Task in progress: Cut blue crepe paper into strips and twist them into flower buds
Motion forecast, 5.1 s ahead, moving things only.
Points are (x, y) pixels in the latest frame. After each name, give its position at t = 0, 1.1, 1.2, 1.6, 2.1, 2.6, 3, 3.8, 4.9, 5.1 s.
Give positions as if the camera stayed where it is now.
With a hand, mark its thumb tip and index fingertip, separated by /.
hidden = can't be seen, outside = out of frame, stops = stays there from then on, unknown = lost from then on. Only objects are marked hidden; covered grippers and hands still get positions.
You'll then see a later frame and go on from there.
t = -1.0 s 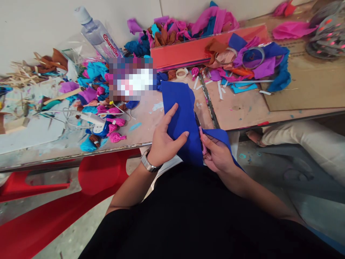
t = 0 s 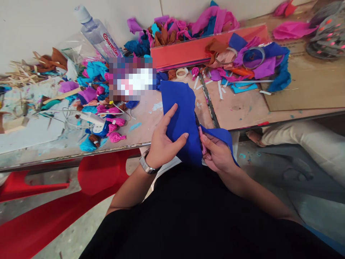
left hand: (190, 135)/(179, 105) (190, 135)/(179, 105) (190, 135)/(179, 105) (190, 136)/(179, 106) (191, 138)/(181, 108) (189, 131)/(185, 108) (192, 131)/(186, 110) (193, 136)/(185, 111) (192, 135)/(182, 110) (192, 135)/(182, 110)

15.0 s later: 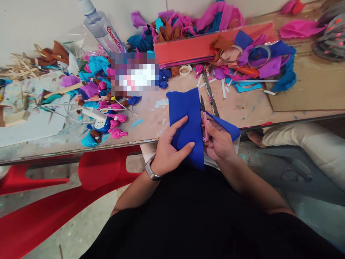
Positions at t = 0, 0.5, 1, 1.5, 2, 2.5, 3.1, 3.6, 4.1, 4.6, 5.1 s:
blue crepe paper sheet: (191, 127) (189, 126) (189, 126) (190, 127) (191, 128) (190, 122) (191, 119) stops
left hand: (195, 145)/(188, 118) (194, 143)/(186, 116) (194, 143)/(186, 116) (195, 145)/(188, 118) (195, 147)/(187, 120) (190, 132)/(187, 112) (194, 128)/(188, 100) stops

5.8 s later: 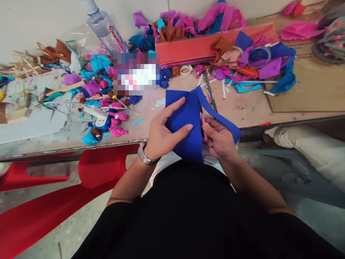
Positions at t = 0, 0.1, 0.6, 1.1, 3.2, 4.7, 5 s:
blue crepe paper sheet: (190, 119) (190, 119) (190, 120) (189, 114) (178, 101) stops
pink-handled scissors: (203, 119) (203, 119) (204, 119) (205, 110) hidden (183, 77) (182, 77)
left hand: (193, 127)/(186, 99) (193, 128)/(185, 100) (194, 129)/(186, 100) (193, 122)/(183, 91) (175, 84)/(168, 60) (175, 87)/(166, 65) (175, 87)/(166, 64)
right hand: (202, 122)/(199, 120) (202, 122)/(199, 119) (203, 122)/(200, 120) (207, 112)/(201, 116) unknown

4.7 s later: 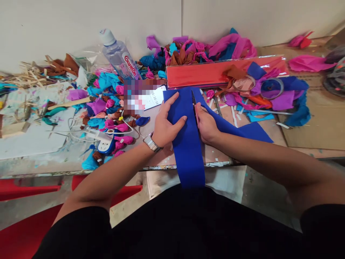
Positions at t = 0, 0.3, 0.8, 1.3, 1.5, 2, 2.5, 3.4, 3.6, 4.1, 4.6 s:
right hand: (195, 99)/(183, 108) (195, 99)/(183, 108) (197, 96)/(186, 109) (198, 97)/(191, 110) (200, 94)/(192, 112) (197, 96)/(191, 111) (194, 99)/(193, 112) stops

